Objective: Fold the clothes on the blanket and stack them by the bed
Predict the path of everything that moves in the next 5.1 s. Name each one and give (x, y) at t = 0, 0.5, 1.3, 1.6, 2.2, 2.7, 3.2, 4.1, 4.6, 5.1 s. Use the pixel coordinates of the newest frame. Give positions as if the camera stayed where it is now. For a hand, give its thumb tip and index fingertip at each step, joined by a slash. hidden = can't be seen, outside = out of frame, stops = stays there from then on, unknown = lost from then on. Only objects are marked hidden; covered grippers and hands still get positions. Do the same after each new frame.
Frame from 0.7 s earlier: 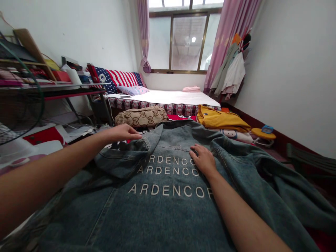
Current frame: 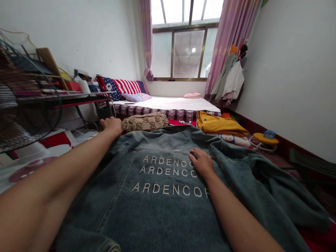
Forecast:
blue denim jacket: (171, 193) (178, 194) (176, 191) (176, 192) (169, 188) (168, 190) (167, 190) (175, 195) (173, 198) (177, 195)
left hand: (123, 124)/(120, 122) (173, 148)/(171, 145) (173, 149)/(172, 145) (173, 149)/(173, 145) (161, 135)/(159, 130) (149, 128)/(146, 133) (150, 137)/(145, 135) (176, 148)/(171, 140) (170, 149)/(169, 144) (169, 151)/(168, 146)
right hand: (190, 155)/(190, 152) (191, 154)/(191, 151) (216, 137)/(219, 137) (195, 134)/(193, 127) (175, 146)/(175, 142) (175, 146)/(176, 142) (175, 147)/(175, 143) (180, 142)/(184, 138) (186, 153)/(190, 147) (237, 160)/(244, 153)

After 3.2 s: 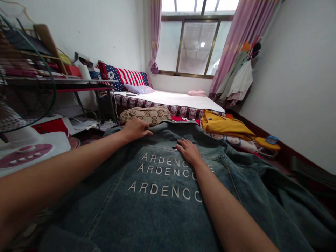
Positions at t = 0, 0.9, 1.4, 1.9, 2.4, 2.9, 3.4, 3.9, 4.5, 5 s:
blue denim jacket: (165, 190) (173, 195) (171, 199) (174, 195) (175, 195) (173, 191) (176, 195) (174, 193) (176, 194) (168, 208)
left hand: (152, 132)/(146, 130) (178, 147)/(173, 138) (172, 147)/(171, 141) (170, 149)/(169, 144) (171, 149)/(169, 144) (153, 135)/(149, 122) (154, 139)/(146, 129) (150, 130)/(150, 128) (160, 156)/(165, 142) outside
right hand: (177, 145)/(178, 141) (183, 141)/(187, 137) (188, 153)/(192, 147) (243, 166)/(250, 159) (240, 150)/(239, 144) (200, 148)/(212, 133) (200, 147)/(201, 145) (205, 138)/(205, 140) (197, 162)/(196, 149) (182, 182)/(175, 180)

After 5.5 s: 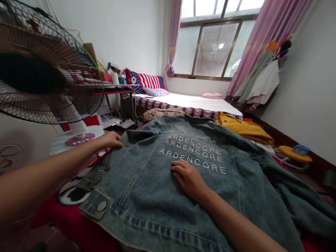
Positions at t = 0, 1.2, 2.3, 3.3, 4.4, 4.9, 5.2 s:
blue denim jacket: (181, 182) (184, 186) (203, 181) (207, 166) (210, 177) (207, 177) (203, 176)
left hand: (125, 142)/(122, 142) (128, 172)/(129, 171) (191, 151)/(184, 139) (193, 154)/(188, 142) (192, 154)/(189, 145) (192, 154)/(189, 145) (180, 140)/(181, 135)
right hand: (175, 173)/(170, 172) (187, 140)/(186, 130) (225, 142)/(219, 141) (189, 123)/(190, 123) (223, 138)/(230, 136) unknown

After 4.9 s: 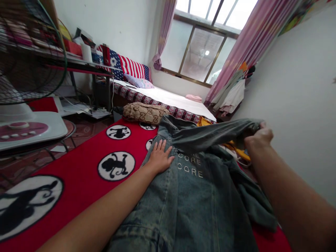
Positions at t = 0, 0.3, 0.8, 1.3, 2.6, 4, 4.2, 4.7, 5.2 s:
left hand: (174, 157)/(171, 147) (164, 142)/(165, 137) (153, 134)/(157, 133) (160, 139)/(160, 136) (164, 148)/(162, 147) (159, 141)/(158, 138) (159, 143)/(159, 139) (174, 154)/(172, 154) (173, 129)/(171, 123)

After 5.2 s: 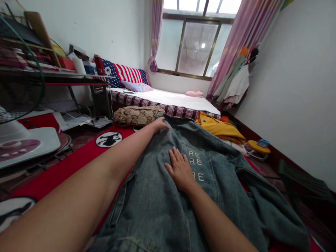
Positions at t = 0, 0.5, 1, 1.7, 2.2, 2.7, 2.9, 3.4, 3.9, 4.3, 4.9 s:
blue denim jacket: (189, 182) (190, 187) (186, 190) (184, 201) (180, 218) (180, 216) (179, 217) (187, 204) (189, 196) (178, 238) (181, 208)
left hand: (168, 129)/(165, 123) (172, 144)/(172, 131) (169, 150)/(167, 138) (173, 161)/(172, 147) outside outside outside (182, 184)/(181, 167) (180, 183)/(182, 169) (176, 183)/(188, 178) (162, 157)/(164, 143)
right hand: (166, 164)/(169, 151) (180, 158)/(183, 148) (183, 150)/(183, 146) outside/(165, 222) outside outside outside (262, 212)/(264, 193) (324, 155)/(323, 152) (190, 160)/(178, 151) outside/(248, 225)

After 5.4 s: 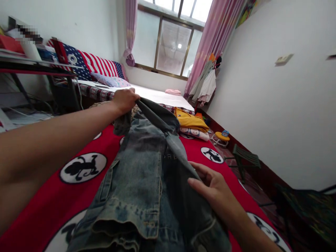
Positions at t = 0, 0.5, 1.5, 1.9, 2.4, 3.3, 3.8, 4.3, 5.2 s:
blue denim jacket: (158, 175) (148, 167) (148, 153) (147, 153) (150, 155) (148, 155) (151, 157) (144, 167) (143, 171)
left hand: (136, 101)/(136, 102) (161, 148)/(164, 140) (169, 159)/(169, 148) (169, 158)/(169, 147) (169, 158)/(168, 148) (170, 158)/(168, 148) (166, 158)/(167, 150) (156, 157)/(160, 153) (97, 80)/(103, 78)
right hand: (185, 182)/(181, 165) (133, 217)/(119, 209) (159, 120)/(158, 121) (154, 115)/(153, 116) (164, 118)/(163, 118) (160, 126)/(158, 123) (156, 135)/(155, 133) (156, 141)/(153, 140) (172, 134)/(166, 133)

